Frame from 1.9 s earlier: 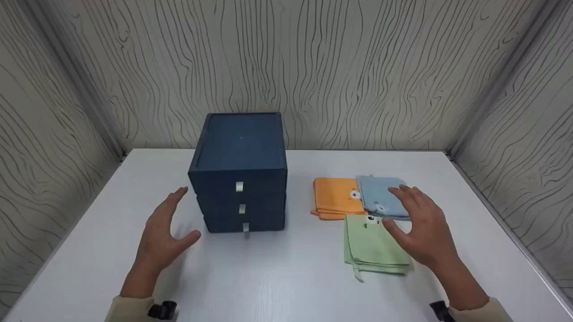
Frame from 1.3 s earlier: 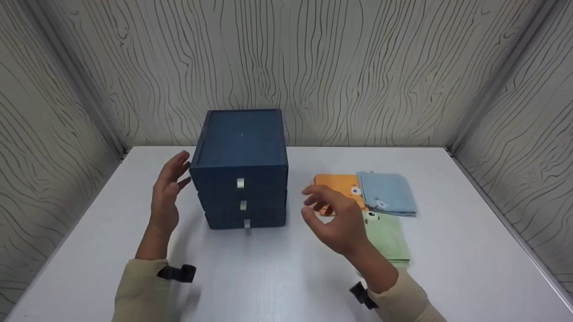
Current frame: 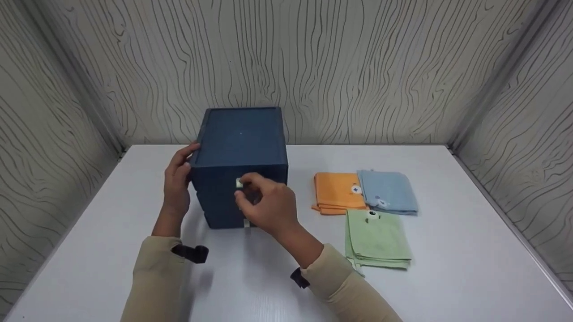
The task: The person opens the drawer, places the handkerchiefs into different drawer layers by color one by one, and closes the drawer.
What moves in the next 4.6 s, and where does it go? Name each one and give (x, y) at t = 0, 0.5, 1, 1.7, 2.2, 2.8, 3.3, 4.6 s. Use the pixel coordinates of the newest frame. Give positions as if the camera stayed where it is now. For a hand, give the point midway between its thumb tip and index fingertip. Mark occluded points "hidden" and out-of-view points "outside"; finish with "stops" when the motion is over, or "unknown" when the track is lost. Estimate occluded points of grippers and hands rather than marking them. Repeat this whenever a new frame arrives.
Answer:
dark blue top drawer: (239, 178) (240, 178) (240, 178) (240, 181) (240, 181) (240, 180) (240, 183) (237, 195)
right hand: (246, 196) (243, 194) (245, 193) (246, 197) (247, 199) (243, 195) (247, 201) (247, 221)

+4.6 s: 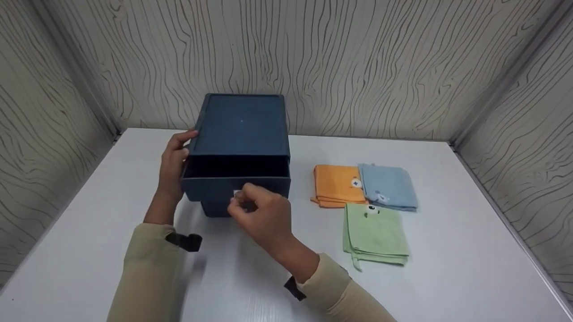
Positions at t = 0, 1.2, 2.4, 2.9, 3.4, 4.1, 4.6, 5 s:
dark blue top drawer: (236, 185) (235, 205) (236, 206) (239, 203) (238, 206) (237, 217) (235, 228) (235, 232)
right hand: (245, 211) (246, 233) (248, 233) (250, 230) (249, 234) (249, 248) (248, 258) (248, 263)

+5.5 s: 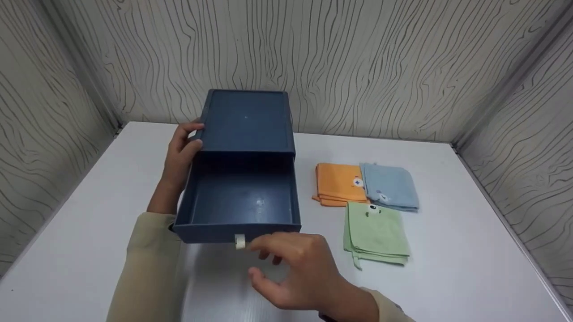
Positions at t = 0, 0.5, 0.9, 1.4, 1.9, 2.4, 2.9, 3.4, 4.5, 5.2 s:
right hand: (258, 266) (319, 228) (338, 224) (350, 241) (354, 246) (353, 252) (355, 253) (357, 250) (367, 247) (376, 237)

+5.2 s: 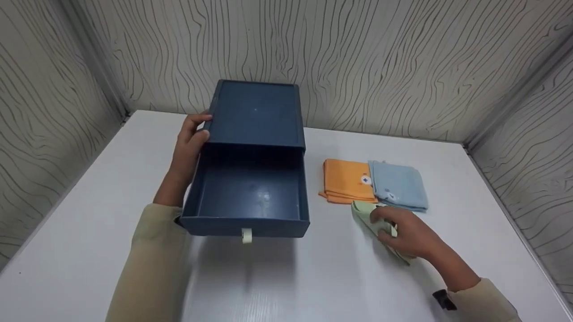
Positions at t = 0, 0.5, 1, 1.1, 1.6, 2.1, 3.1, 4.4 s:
green folded handkerchief: (380, 231) (375, 217) (364, 200) (358, 198) (346, 177) (313, 174) (245, 173) (244, 173)
right hand: (382, 237) (383, 221) (380, 208) (376, 207) (369, 195) (334, 199) (255, 192) (245, 185)

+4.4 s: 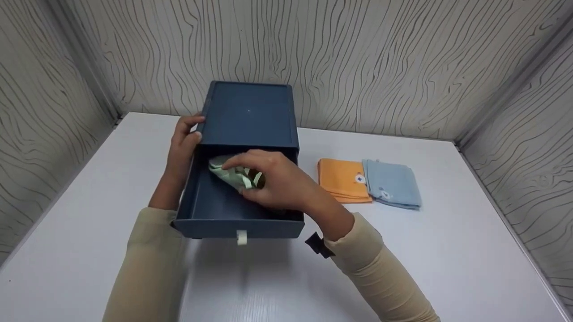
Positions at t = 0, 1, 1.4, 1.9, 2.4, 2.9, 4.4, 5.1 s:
right hand: (239, 187) (244, 176) (233, 187) (240, 190) (247, 215) (251, 247) (239, 260) (245, 254)

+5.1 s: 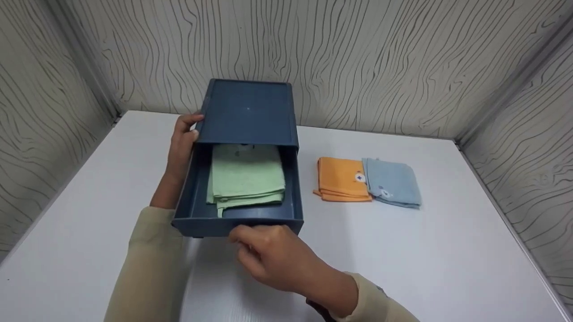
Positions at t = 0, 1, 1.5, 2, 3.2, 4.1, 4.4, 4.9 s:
dark blue top drawer: (237, 223) (238, 212) (240, 204) (241, 197) (243, 169) (245, 155) stops
right hand: (244, 253) (246, 242) (248, 234) (249, 226) (249, 197) (250, 179) (250, 176) (247, 189)

